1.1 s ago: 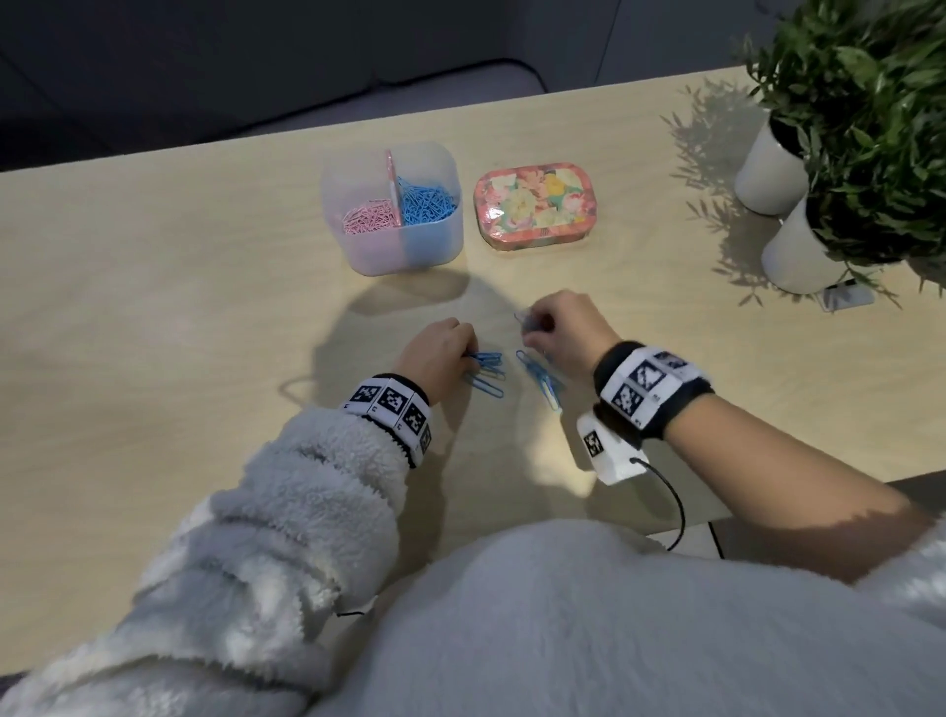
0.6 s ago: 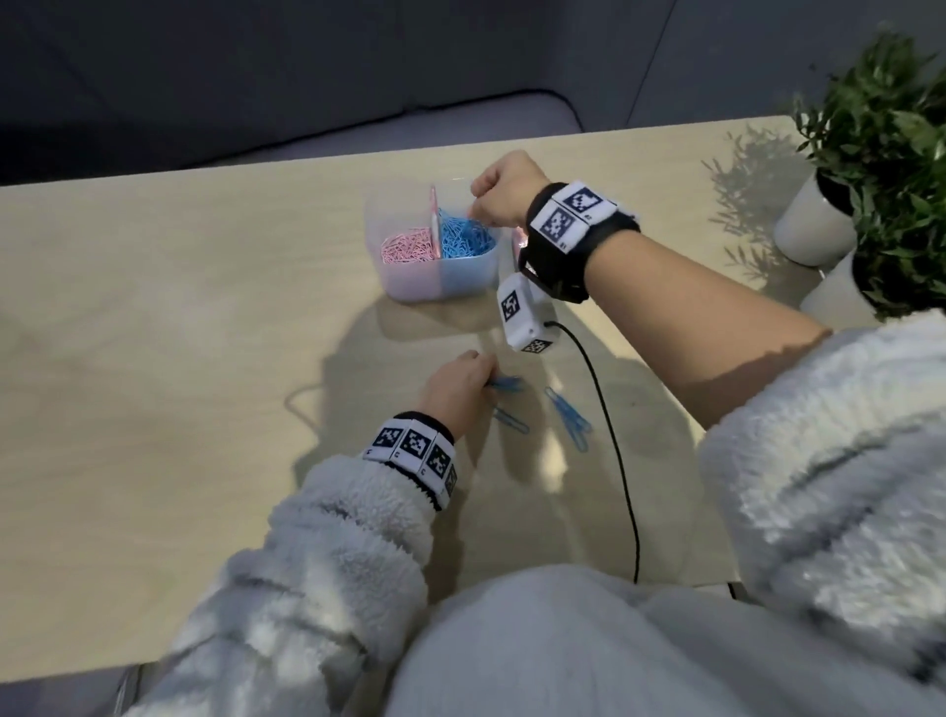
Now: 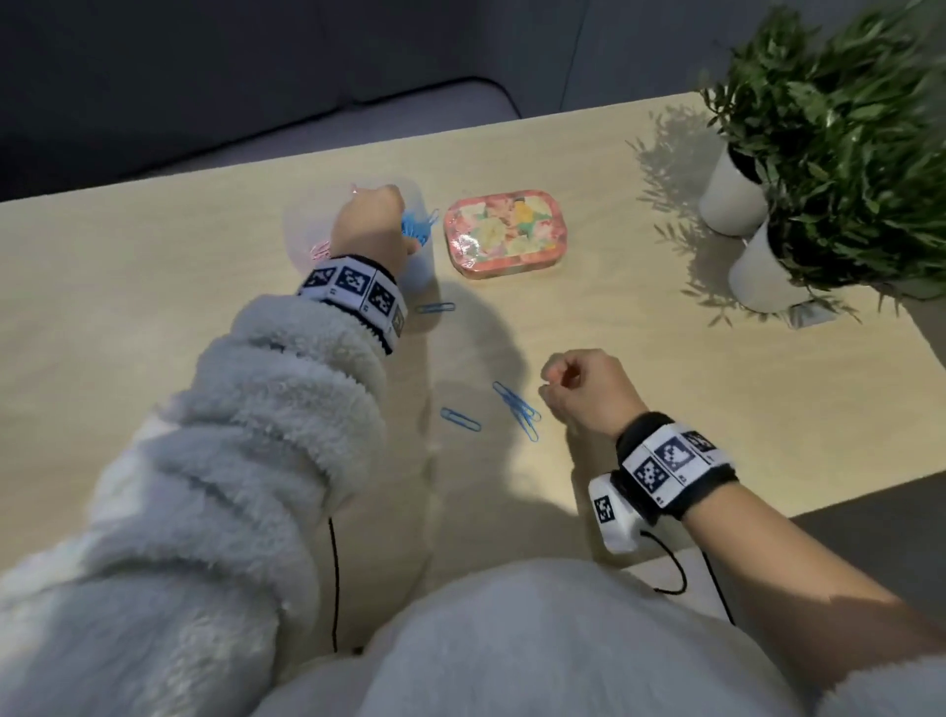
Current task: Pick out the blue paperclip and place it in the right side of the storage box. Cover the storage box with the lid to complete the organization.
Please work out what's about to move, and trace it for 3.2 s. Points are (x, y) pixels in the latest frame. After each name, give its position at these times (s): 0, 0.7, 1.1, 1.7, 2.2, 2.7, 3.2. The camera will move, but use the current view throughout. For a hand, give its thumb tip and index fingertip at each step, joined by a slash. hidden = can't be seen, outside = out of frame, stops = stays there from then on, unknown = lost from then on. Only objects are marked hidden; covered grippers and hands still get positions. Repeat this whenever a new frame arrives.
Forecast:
floral pink lid: (506, 231) (506, 231) (506, 231) (506, 231) (498, 225) (459, 157) (369, 225)
blue paperclip: (461, 420) (463, 421) (461, 399) (437, 350) hidden hidden hidden
small bunch of blue paperclips: (517, 408) (506, 412) (508, 383) hidden hidden hidden hidden
left hand: (406, 241)/(389, 217) (465, 442)/(464, 383) (448, 401)/(450, 390) (435, 354)/(434, 346) (317, 199)/(301, 168) (321, 251)/(295, 222) (314, 207)/(328, 210)
right hand: (544, 390)/(547, 386) (524, 416)/(520, 412) (522, 394)/(518, 400) (422, 187)/(419, 204) (517, 233)/(560, 239) (505, 168)/(532, 123) (416, 197)/(458, 170)

